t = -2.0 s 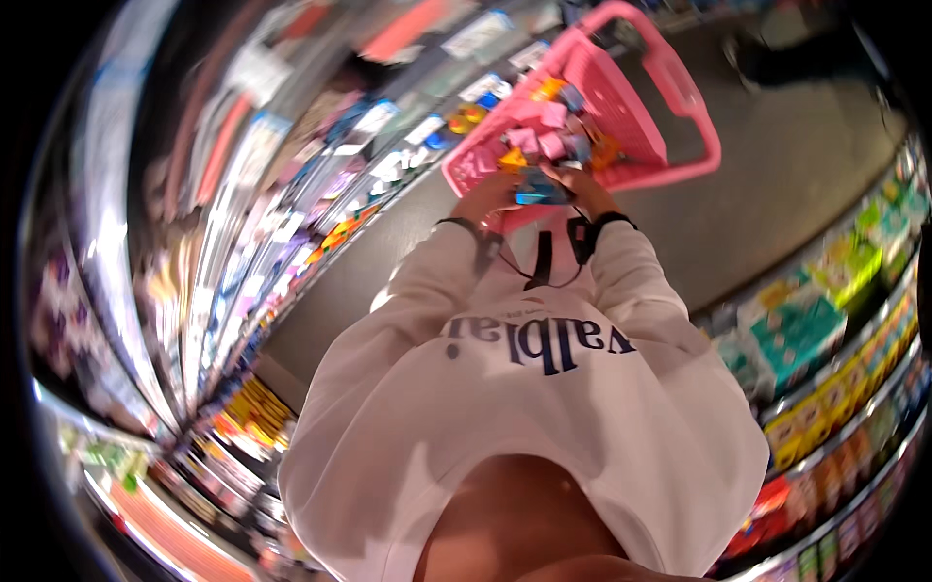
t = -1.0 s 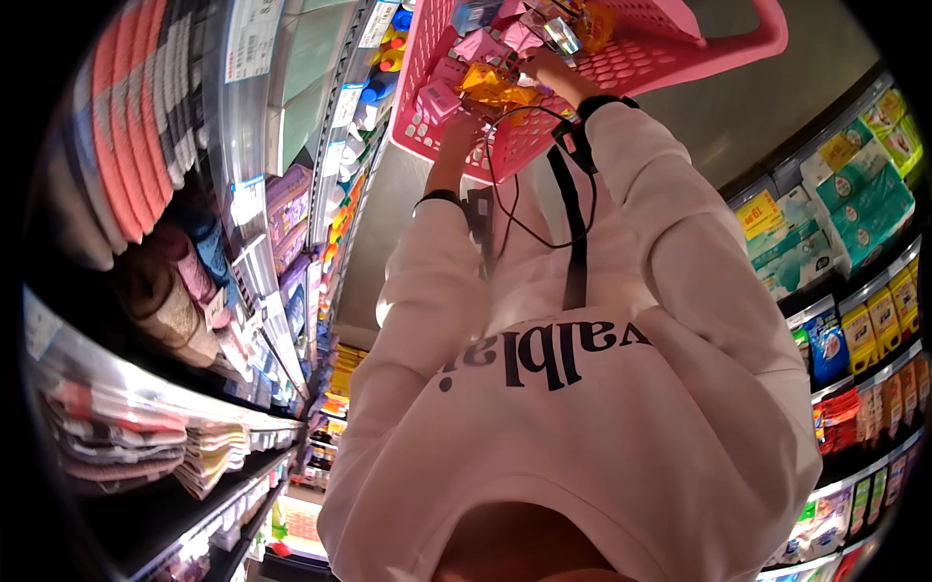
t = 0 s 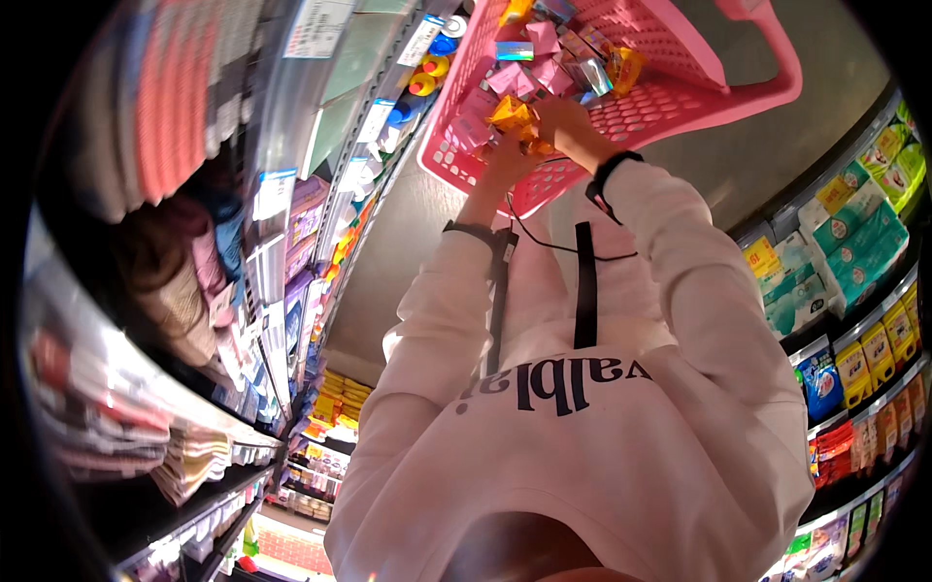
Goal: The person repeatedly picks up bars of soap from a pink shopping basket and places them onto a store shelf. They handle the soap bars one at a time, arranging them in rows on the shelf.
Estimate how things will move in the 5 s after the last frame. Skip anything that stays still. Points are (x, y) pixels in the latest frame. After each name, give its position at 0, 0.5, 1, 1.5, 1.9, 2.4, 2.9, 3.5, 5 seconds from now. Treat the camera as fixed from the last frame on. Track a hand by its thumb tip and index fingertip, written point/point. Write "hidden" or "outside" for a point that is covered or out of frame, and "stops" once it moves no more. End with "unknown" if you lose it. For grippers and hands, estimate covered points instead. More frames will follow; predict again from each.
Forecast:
pink-purple Lux soap box: hidden hidden hidden (524, 142) (536, 269) hidden hidden hidden hidden
pink-purple Lux soap box: hidden (486, 169) (441, 166) (442, 185) (359, 380) outside (263, 534) (272, 541) hidden
left hand: (543, 158)/(526, 130) (496, 176)/(475, 166) (443, 171)/(434, 164) (416, 192)/(426, 159) (336, 404)/(311, 328) outside/(216, 552) (283, 538)/(241, 519) (291, 547)/(248, 526) unknown
right hand: (536, 123)/(540, 116) (514, 135)/(518, 128) (501, 141)/(509, 133) (542, 155)/(545, 115) (579, 261)/(538, 169) unknown

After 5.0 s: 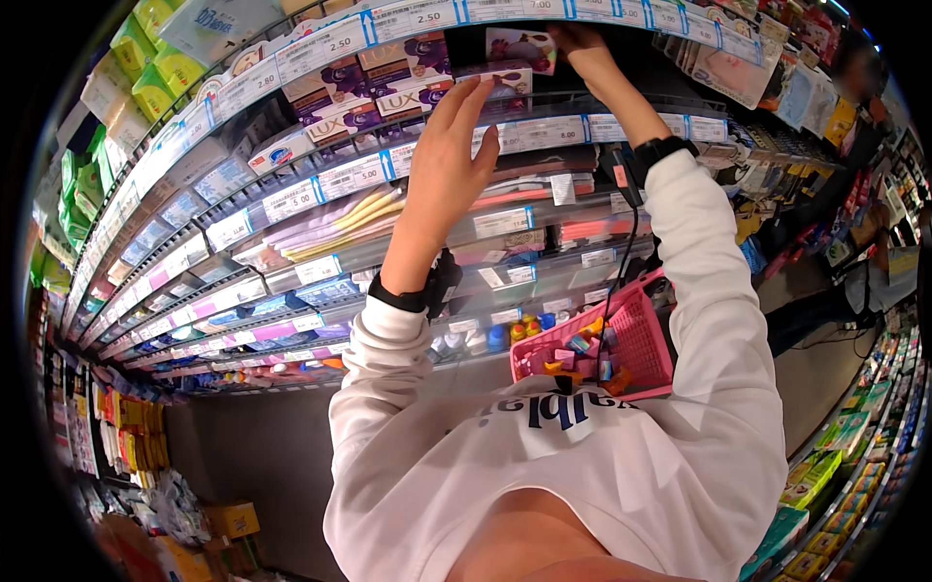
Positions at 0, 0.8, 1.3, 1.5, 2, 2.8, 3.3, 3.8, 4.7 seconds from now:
blue Lux soap box: (604, 370) (604, 370) (604, 370) (604, 370) (604, 370) (604, 370) (604, 370) (601, 367) (578, 385)
left hand: (491, 130)/(491, 87) (521, 80)/(506, 39) unknown
right hand: (552, 34)/(543, 28) (519, 52)/(499, 50) (663, 216)/(654, 203) (659, 341)/(655, 330) (632, 375)/(629, 366) (598, 390)/(601, 390) (572, 383)/(572, 386) (599, 371)/(614, 357) (582, 392)/(590, 388)

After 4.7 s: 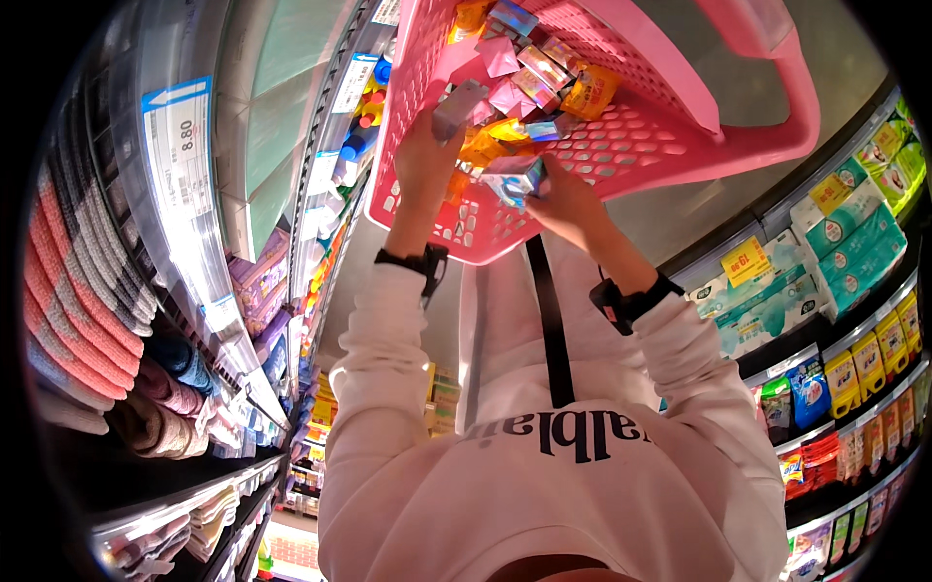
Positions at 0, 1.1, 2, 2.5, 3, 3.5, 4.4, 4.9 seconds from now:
blue Lux soap box: (515, 179) outside outside outside hidden hidden hidden hidden
blue Lux soap box: (459, 106) outside outside outside outside (282, 560) outside hidden
left hand: (465, 129)/(443, 114) outside outside/(263, 574) outside outside (284, 562)/(264, 548) outside unknown

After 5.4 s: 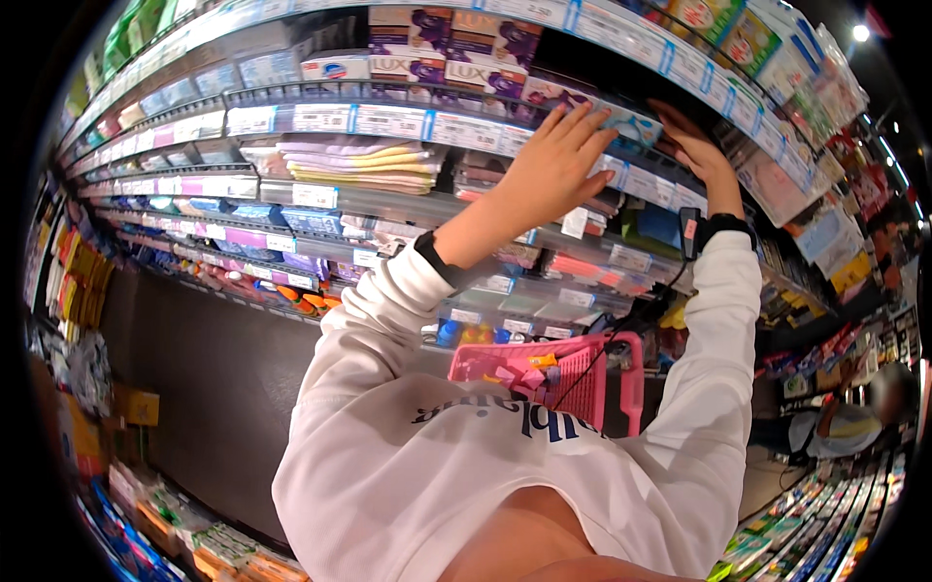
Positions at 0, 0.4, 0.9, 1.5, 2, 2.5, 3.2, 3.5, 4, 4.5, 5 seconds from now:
left hand: (607, 172)/(616, 132) (620, 163)/(624, 120) (638, 147)/(634, 109) (639, 139)/(635, 102) (638, 136)/(634, 105) (636, 135)/(645, 98) (489, 398)/(491, 393) (482, 415)/(480, 412) (482, 393)/(480, 392) (480, 399)/(480, 399) (487, 398)/(489, 394)
right hand: (666, 112)/(651, 103) (649, 98)/(635, 95) (648, 100)/(635, 92) (644, 104)/(632, 93) (657, 105)/(646, 93) (616, 339)/(620, 330) (526, 442)/(527, 441) (524, 410)/(528, 404) (530, 399)/(546, 388) (530, 400)/(540, 392) (513, 412)/(516, 412)

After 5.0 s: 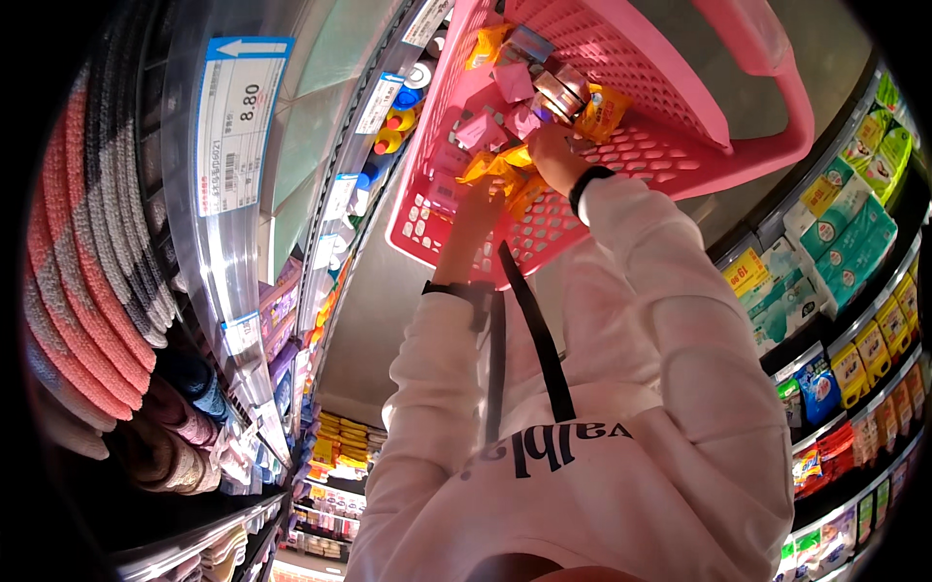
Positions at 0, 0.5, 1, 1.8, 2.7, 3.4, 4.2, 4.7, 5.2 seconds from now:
blue Lux soap box: (528, 158) (499, 162) (488, 155) (507, 188) outside outside outside (449, 513) outside
blue Lux soap box: (530, 44) (530, 46) hidden hidden hidden hidden outside outside outside
left hand: (503, 192)/(500, 176) (509, 160)/(490, 141) (504, 178)/(476, 151) (518, 224)/(482, 185) unknown
right hand: (553, 149)/(557, 141) (545, 68)/(549, 50) (538, 72)/(539, 48) (549, 71)/(556, 64) unknown

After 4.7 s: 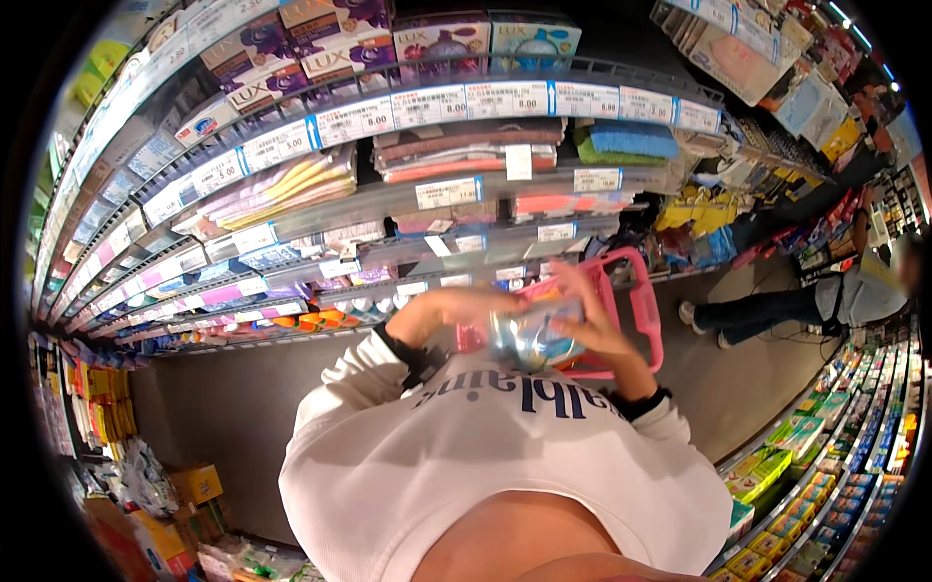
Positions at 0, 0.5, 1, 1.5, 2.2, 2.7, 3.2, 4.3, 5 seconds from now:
blue Lux soap box: (514, 335) (548, 266) (615, 9) hidden hidden hidden hidden hidden hidden
blue Lux soap box: (553, 332) (559, 296) (630, 47) (600, 25) outside stops
left hand: (524, 303)/(532, 313) (521, 277)/(518, 244) (610, 82)/outside (583, 19)/outside (535, 9)/outside (519, 35)/(487, 15) (521, 39)/(488, 17) outside outside
right hand: (551, 327)/(552, 276) (582, 282)/(576, 257) (644, 54)/(658, 14) (615, 13)/outside outside outside outside outside outside

